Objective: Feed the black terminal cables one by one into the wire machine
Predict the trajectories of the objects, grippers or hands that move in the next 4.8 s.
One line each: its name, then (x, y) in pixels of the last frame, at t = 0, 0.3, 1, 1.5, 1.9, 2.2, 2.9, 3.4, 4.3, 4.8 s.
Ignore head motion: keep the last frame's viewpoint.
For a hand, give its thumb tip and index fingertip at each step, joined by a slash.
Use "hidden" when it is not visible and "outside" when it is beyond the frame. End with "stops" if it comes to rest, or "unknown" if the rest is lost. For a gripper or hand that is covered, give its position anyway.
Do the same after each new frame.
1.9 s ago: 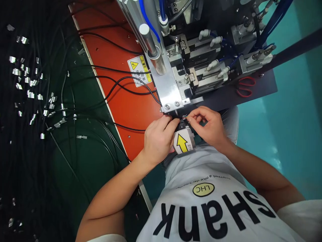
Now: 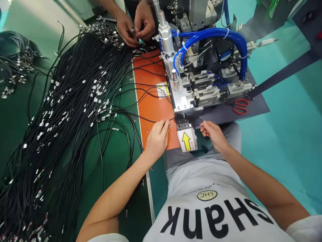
black terminal cable: (141, 117) (139, 111) (143, 91) stops
black terminal cable: hidden hidden hidden (128, 123) (127, 121) (137, 113) (143, 111) stops
left hand: (168, 133)/(171, 122) (167, 128)/(169, 118) (134, 94)/(135, 94) (145, 159)/(143, 163) (145, 152)/(148, 156) (174, 129)/(180, 127) (185, 129)/(187, 130) (184, 128)/(185, 128) (183, 123)/(186, 120) (182, 121)/(183, 119)
right hand: (205, 122)/(202, 127) (206, 126)/(203, 130) (209, 127)/(209, 129) (210, 126)/(209, 130) (211, 128)/(210, 132) (196, 133)/(194, 129) (200, 124)/(198, 120) (194, 130)/(188, 122) (184, 127)/(186, 129) (185, 125)/(185, 127)

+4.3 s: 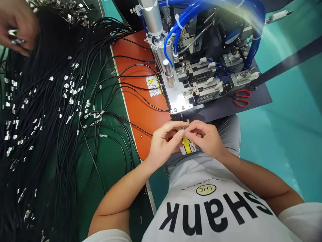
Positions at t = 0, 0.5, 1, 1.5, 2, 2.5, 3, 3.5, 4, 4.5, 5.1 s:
black terminal cable: (128, 122) (128, 121) (127, 122) (126, 123) (126, 123) (126, 124) (127, 124) (128, 123) (128, 124) (135, 117) (138, 115)
left hand: (184, 131)/(187, 125) (182, 129)/(183, 125) (182, 130)/(184, 129) (181, 130)/(181, 132) (182, 131)/(182, 130) (183, 132)/(182, 132) (182, 132)/(181, 133) (184, 133)/(182, 133) (183, 135)/(184, 132) (177, 127)/(180, 123) (177, 126)/(183, 122)
right hand: (184, 134)/(187, 136) (185, 130)/(186, 134) (183, 132)/(184, 135) (184, 128)/(184, 128) (183, 132)/(184, 131) (183, 132)/(185, 130) (184, 132)/(185, 134) (187, 127)/(186, 129) (188, 130)/(189, 134) (190, 120)/(191, 122) (190, 118)/(191, 120)

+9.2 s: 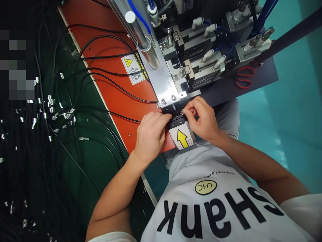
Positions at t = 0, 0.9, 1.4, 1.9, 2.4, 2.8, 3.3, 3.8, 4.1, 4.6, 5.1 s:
black terminal cable: (114, 114) (113, 111) (111, 111) (106, 110) (109, 112) (109, 115) (93, 116) (93, 118) (91, 114) (104, 103) (107, 78)
left hand: (166, 122)/(173, 119) (165, 122)/(175, 118) (165, 122)/(175, 117) (166, 122)/(174, 118) (166, 129)/(171, 119) (158, 139)/(164, 124) (157, 142)/(163, 128) (157, 143)/(164, 129) (155, 137)/(158, 119) (91, 111)/(99, 99) (99, 78)/(107, 78)
right hand: (186, 110)/(187, 113) (190, 111)/(186, 110) (183, 111)/(186, 114) (184, 109)/(186, 115) (191, 114)/(187, 110) (186, 110)/(188, 113) (184, 113)/(187, 117) (200, 113)/(198, 115) (201, 116)/(199, 118) (213, 118)/(210, 120) (216, 119)/(213, 120)

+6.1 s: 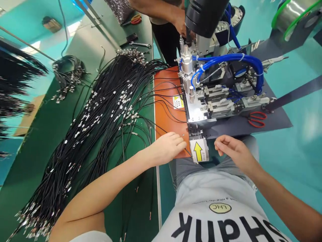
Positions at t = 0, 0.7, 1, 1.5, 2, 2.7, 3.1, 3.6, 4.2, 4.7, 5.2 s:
black terminal cable: (153, 124) (162, 125) (164, 125) (162, 126) (163, 126) (162, 126) (161, 126) (161, 126) (161, 127) (162, 126) (164, 122)
left hand: (180, 147)/(182, 148) (204, 144)/(205, 146) (201, 140)/(202, 143) (199, 142)/(200, 141) (202, 142)/(203, 139) (202, 139)/(201, 139) (199, 135)/(199, 139) (199, 138)/(198, 139) (200, 137)/(198, 139) (202, 137)/(200, 139) (195, 134)/(198, 130)
right hand: (216, 143)/(216, 147) (208, 141)/(208, 144) (213, 135)/(212, 138) (203, 142)/(205, 141) (203, 142)/(204, 142) (203, 142)/(204, 144) (201, 141)/(202, 144) (201, 141)/(202, 144) (202, 139)/(201, 137) (203, 137)/(202, 139) (204, 129)/(205, 131)

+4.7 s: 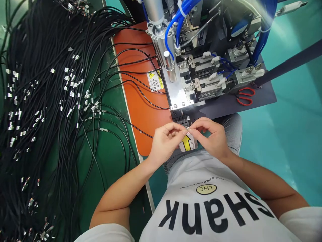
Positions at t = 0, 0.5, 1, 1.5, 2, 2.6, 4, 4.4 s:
black terminal cable: (130, 122) (135, 114) (136, 111) stops
left hand: (189, 132)/(187, 133) (180, 125)/(183, 120) stops
right hand: (190, 130)/(190, 132) (192, 117)/(193, 120) (189, 114)/(191, 117) (190, 114)/(192, 117) (190, 114)/(192, 117) (189, 113)/(191, 116) (190, 113)/(190, 115) (189, 114)/(189, 116)

